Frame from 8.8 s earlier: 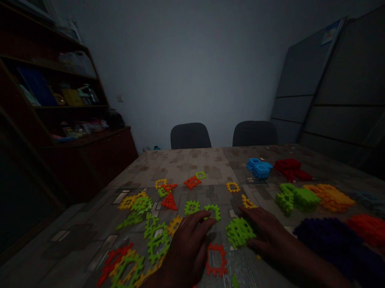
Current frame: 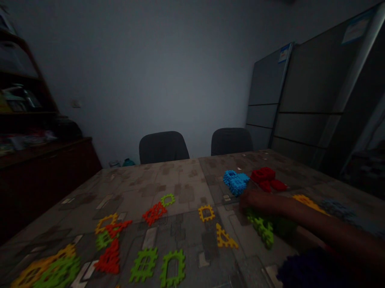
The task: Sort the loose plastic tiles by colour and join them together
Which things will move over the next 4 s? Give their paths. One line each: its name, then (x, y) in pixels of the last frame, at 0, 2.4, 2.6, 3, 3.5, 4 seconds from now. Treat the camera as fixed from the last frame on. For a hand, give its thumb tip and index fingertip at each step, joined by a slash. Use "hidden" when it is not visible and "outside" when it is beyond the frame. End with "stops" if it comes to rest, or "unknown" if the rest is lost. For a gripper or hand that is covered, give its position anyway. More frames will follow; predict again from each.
green square window tile: (144, 265) (144, 265) (144, 265) (138, 266) (123, 260) (133, 275)

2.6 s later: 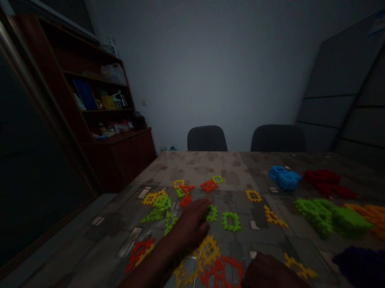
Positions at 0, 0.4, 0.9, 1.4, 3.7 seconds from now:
green square window tile: (212, 213) (208, 211) (202, 203) (205, 214) (232, 282)
green arch tile: (231, 221) (231, 221) (231, 221) (229, 220) (257, 268)
left hand: (204, 228)/(211, 204) (204, 219)/(209, 196) (200, 210)/(203, 193) (203, 225)/(207, 205) outside/(241, 272)

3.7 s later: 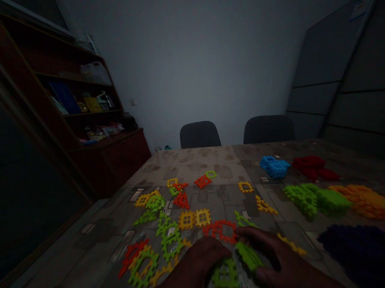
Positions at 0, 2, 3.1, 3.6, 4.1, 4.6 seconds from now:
green square window tile: (225, 273) outside stops
green arch tile: (248, 256) (258, 287) (258, 287) (258, 287) hidden hidden
green arch tile: (171, 238) (176, 241) (188, 267) (199, 255) (198, 266) (196, 265)
green arch tile: (171, 250) (171, 250) (171, 250) (171, 250) (171, 250) (169, 238)
left hand: outside/(234, 261) (169, 252)/(186, 227) outside/(199, 253) (194, 277)/(204, 227) (164, 215)/(171, 201) (170, 250)/(181, 218)
right hand: (256, 284)/(236, 234) (266, 266)/(247, 236) (262, 254)/(248, 234) (259, 253)/(244, 235) (247, 275)/(231, 243) (214, 287)/(192, 234)

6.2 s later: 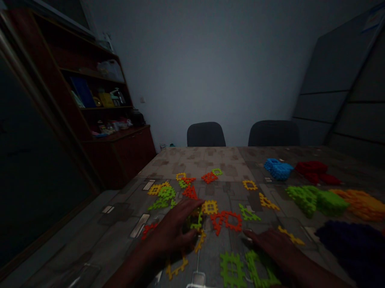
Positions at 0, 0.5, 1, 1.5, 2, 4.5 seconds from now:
green arch tile: (196, 222) (205, 236) (204, 234) (232, 227) (261, 266) (261, 266)
green arch tile: (158, 246) (158, 246) (158, 246) (158, 246) (158, 246) (193, 235)
left hand: (191, 233)/(203, 203) (191, 235)/(212, 216) (164, 203)/(170, 194) (169, 206)/(176, 197) (173, 204)/(176, 198) (184, 250)/(191, 217)

